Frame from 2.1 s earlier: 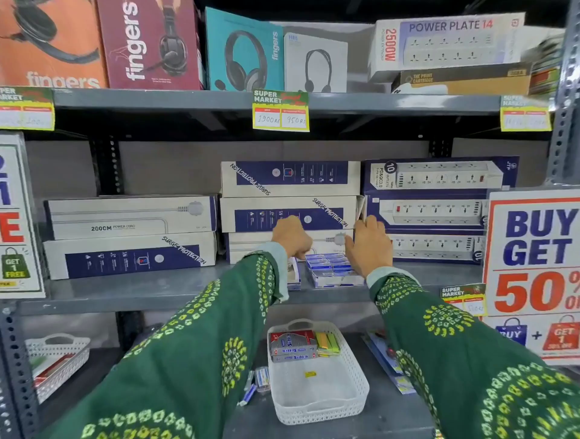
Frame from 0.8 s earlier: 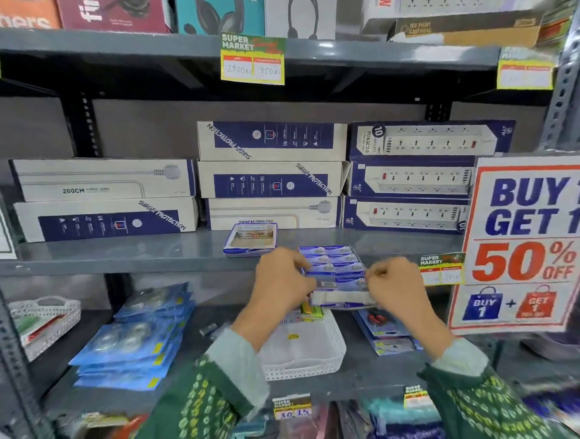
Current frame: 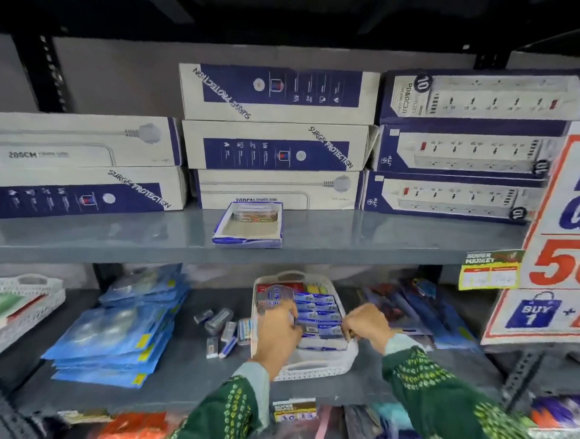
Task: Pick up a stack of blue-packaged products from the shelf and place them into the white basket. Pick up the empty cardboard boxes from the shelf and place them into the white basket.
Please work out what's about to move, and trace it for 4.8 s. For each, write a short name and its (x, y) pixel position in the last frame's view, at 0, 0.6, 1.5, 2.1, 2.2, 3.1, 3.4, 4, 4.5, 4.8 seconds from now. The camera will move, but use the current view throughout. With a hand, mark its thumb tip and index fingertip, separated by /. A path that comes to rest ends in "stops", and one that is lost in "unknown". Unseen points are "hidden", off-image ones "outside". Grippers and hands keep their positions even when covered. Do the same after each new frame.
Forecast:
tray of blue-packaged erasers: (318, 321) (322, 340) stops
open shallow cardboard box: (249, 224) (249, 224) (249, 224) (247, 225) (248, 224) (264, 329) (274, 333) (269, 326) (273, 339) (272, 338)
left hand: (294, 328)/(298, 320) (298, 346)/(305, 346) (302, 347)/(310, 344) (238, 194)/(239, 196) (229, 203)/(223, 205) (221, 310)/(212, 306) (244, 331)/(241, 330) (255, 335)/(255, 330) (252, 349)/(253, 336) (265, 332)/(258, 330)
right hand: (350, 334)/(347, 338) (345, 328)/(342, 323) (337, 325)/(333, 325) (271, 209)/(279, 218) (267, 203)/(279, 210) (307, 295)/(316, 300) (310, 320)/(312, 328) (302, 340)/(302, 339) (305, 345)/(303, 342) (294, 351)/(303, 346)

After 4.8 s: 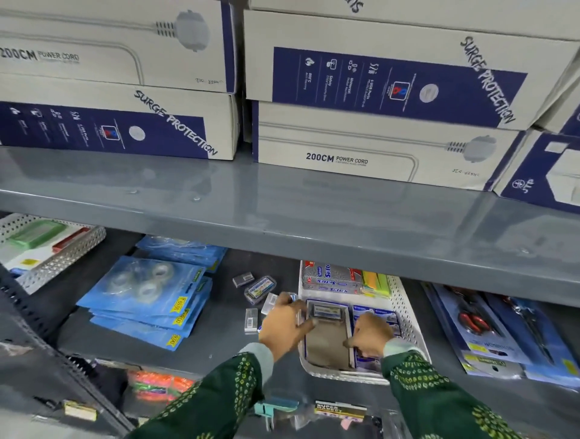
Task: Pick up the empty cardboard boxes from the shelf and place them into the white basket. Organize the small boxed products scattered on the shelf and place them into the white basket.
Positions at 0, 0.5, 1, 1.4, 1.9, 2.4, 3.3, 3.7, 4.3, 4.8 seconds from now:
open shallow cardboard box: (327, 337) (331, 325) stops
small grey-sided eraser: (251, 320) (251, 322) (247, 330) (281, 284) (379, 354) (372, 353) hidden hidden hidden hidden
small white eraser: (269, 303) (269, 305) (266, 307) (315, 277) (393, 343) (394, 351) hidden hidden hidden hidden
left hand: (316, 321)/(306, 315) (254, 331)/(254, 302) (246, 333)/(248, 311) (287, 292)/(286, 284) (384, 362)/(370, 347) (390, 369)/(366, 341) (359, 347)/(357, 327) (357, 346)/(357, 342) (272, 284)/(267, 284) (251, 284)/(253, 279)
right hand: (346, 346)/(357, 344) (271, 297)/(269, 288) (269, 308)/(267, 284) (314, 277)/(312, 275) (400, 347)/(399, 340) (409, 354)/(398, 350) (410, 353)/(396, 346) (406, 352)/(393, 348) (304, 316)/(291, 314) (275, 326)/(271, 326)

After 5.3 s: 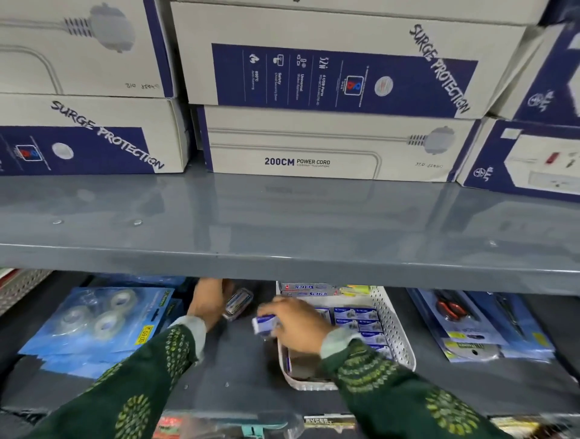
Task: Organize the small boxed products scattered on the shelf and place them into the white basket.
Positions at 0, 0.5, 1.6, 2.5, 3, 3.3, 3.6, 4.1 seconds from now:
small blue and white eraser: (266, 323) (382, 356) (375, 369) hidden hidden hidden hidden hidden
small dark-sided eraser: (276, 322) (353, 361) (355, 369) hidden hidden hidden hidden hidden
clear plastic eraser case: (237, 303) (237, 303) (237, 303) (239, 301) (231, 313) (223, 314) (257, 294) (311, 336)
clear plastic eraser case: (267, 320) (267, 320) (267, 320) (255, 335) (248, 344) (239, 346) (294, 296) (343, 350)
left hand: (226, 284)/(226, 282) (356, 365)/(354, 354) (349, 367)/(349, 359) (239, 309)/(238, 292) (236, 328)/(226, 312) (229, 326)/(216, 315) (262, 309)/(252, 289) (307, 349)/(312, 324)
right hand: (276, 328)/(259, 315) (391, 363)/(383, 352) (391, 365)/(380, 365) (264, 333)/(262, 316) (251, 348)/(253, 339) (242, 355)/(242, 336) (285, 309)/(288, 302) (344, 368)/(330, 345)

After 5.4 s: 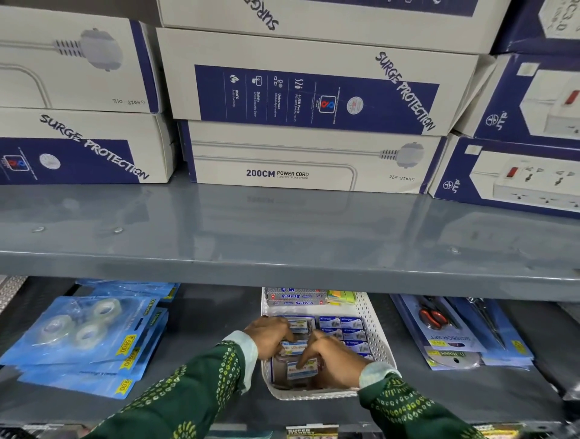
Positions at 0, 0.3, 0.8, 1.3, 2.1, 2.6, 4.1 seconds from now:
tray of blue-packaged erasers: (346, 338) (346, 338) (346, 338) (346, 338) (346, 338) (345, 349) (336, 335)
open shallow cardboard box: (294, 353) (294, 353) (294, 353) (294, 353) (294, 353) (297, 350) (291, 339)
left hand: (280, 346)/(293, 336) (281, 343)/(292, 333) (281, 342)/(287, 336) (280, 341)/(287, 336) (311, 349)/(300, 321) (308, 356)/(306, 325) (291, 364)/(306, 336)
right hand: (323, 368)/(297, 366) (314, 365)/(294, 364) (301, 375)/(295, 367) (304, 363)/(285, 368) (320, 350)/(329, 319) (318, 356)/(329, 322) (332, 358)/(337, 345)

